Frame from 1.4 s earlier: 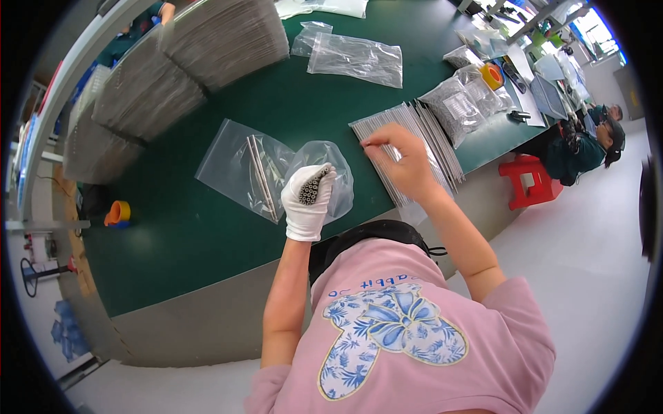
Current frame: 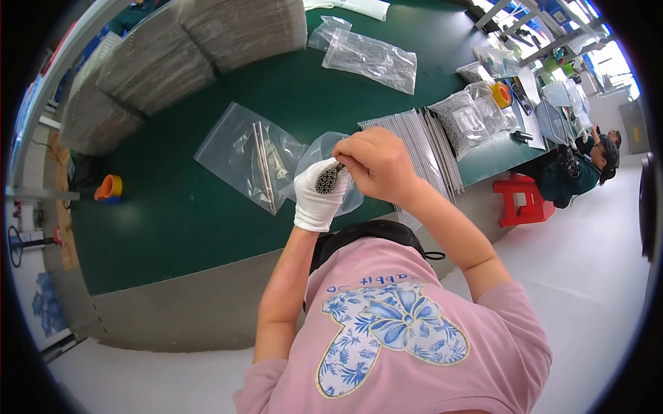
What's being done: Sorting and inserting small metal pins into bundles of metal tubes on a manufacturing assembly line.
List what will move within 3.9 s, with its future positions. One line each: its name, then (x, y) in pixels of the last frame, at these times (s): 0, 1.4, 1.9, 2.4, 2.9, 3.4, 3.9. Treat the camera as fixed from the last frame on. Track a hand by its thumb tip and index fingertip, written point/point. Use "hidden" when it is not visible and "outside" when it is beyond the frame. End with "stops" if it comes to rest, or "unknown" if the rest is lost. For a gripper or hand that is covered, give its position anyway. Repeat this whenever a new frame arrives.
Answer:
right hand: (345, 156)/(341, 154) (357, 149)/(355, 145) (359, 149)/(359, 145) (357, 152)/(355, 149) (341, 158)/(340, 156) (338, 162)/(338, 158) (337, 163)/(336, 159)

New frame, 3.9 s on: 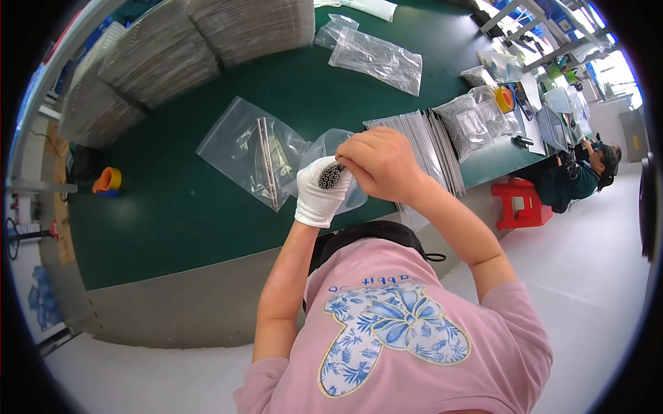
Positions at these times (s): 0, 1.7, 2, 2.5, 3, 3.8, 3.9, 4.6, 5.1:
bundle of metal tubes: (329, 177) (329, 174) (319, 165) (313, 160) (316, 166) (345, 171) (346, 170) (351, 172) (353, 166)
single thin metal tube: hidden hidden (457, 84) (451, 150) (437, 149) hidden hidden hidden hidden
left hand: (351, 169)/(343, 160) (348, 161)/(343, 153) (333, 162)/(335, 155) (329, 149)/(325, 148) (329, 153)/(327, 137) (367, 165)/(358, 156) (367, 166)/(359, 155) (365, 166)/(362, 154) (368, 161)/(361, 153)
right hand: (345, 161)/(345, 156) (336, 156)/(345, 151) (493, 25)/(497, 30) (474, 180)/(469, 182) (460, 183)/(451, 187) (361, 158)/(358, 152) (361, 156)/(357, 151) (350, 160)/(349, 156) (359, 153)/(357, 149)

